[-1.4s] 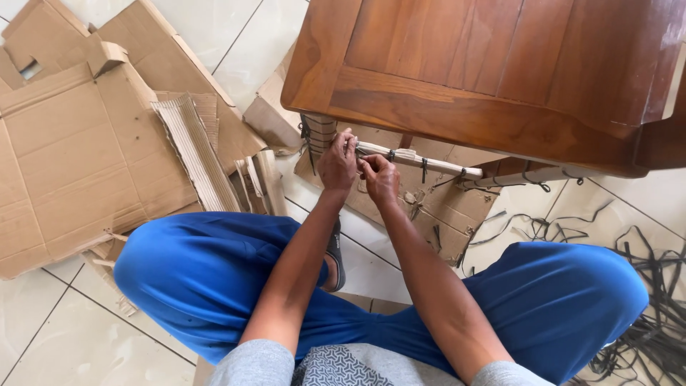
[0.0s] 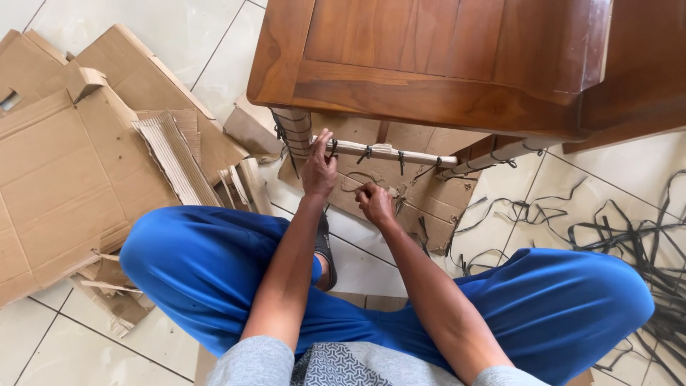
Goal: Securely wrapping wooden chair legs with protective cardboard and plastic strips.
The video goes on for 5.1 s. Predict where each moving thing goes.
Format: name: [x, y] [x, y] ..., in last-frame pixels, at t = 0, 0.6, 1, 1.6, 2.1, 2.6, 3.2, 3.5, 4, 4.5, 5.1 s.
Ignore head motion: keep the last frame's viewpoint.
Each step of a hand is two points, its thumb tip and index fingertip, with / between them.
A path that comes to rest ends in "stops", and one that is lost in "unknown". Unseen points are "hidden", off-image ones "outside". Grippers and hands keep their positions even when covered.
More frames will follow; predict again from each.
wooden chair with cardboard-wrapped legs: [429, 54] [429, 54] [429, 54] [432, 54] [448, 33] [468, 18] [495, 30] [497, 32] [496, 32] [476, 37] [468, 37]
black plastic strip: [332, 149] [346, 167] [346, 167] [346, 167] [346, 167] [346, 167] [346, 167] [346, 167] hidden hidden hidden
left hand: [334, 159]/[333, 134] [391, 168]/[391, 166] [474, 168]/[471, 168] [324, 54]/outside outside outside outside [427, 2]/[434, 3] [437, 33]/[433, 44] [453, 96]/[428, 89] [416, 78]/[398, 83]
right hand: [357, 195]/[354, 196] [386, 190]/[383, 190] [501, 168]/[498, 162] [469, 156]/[526, 148] [503, 99]/[560, 93] [566, 53]/[606, 42] [645, 49]/[642, 46] [653, 54]/[660, 39] [656, 60]/[667, 37] [674, 59]/[674, 34] [668, 70]/[667, 54]

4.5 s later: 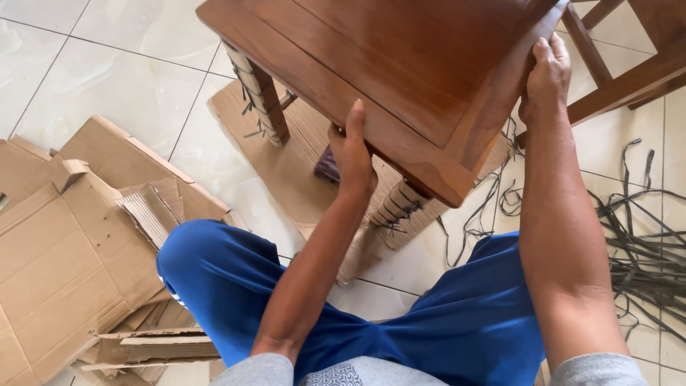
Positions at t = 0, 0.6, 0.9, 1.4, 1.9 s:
wooden chair with cardboard-wrapped legs: [399, 64] [391, 67] [384, 68] [374, 64] [357, 74]
left hand: [358, 109]/[350, 111] [319, 101]/[324, 112] [261, 56]/[266, 71] [263, 65]/[263, 77] [267, 114]/[256, 129]
right hand: [541, 45]/[536, 27] [541, 54]/[539, 43] [499, 106]/[509, 89] [503, 117]/[510, 99] [508, 110]/[509, 92]

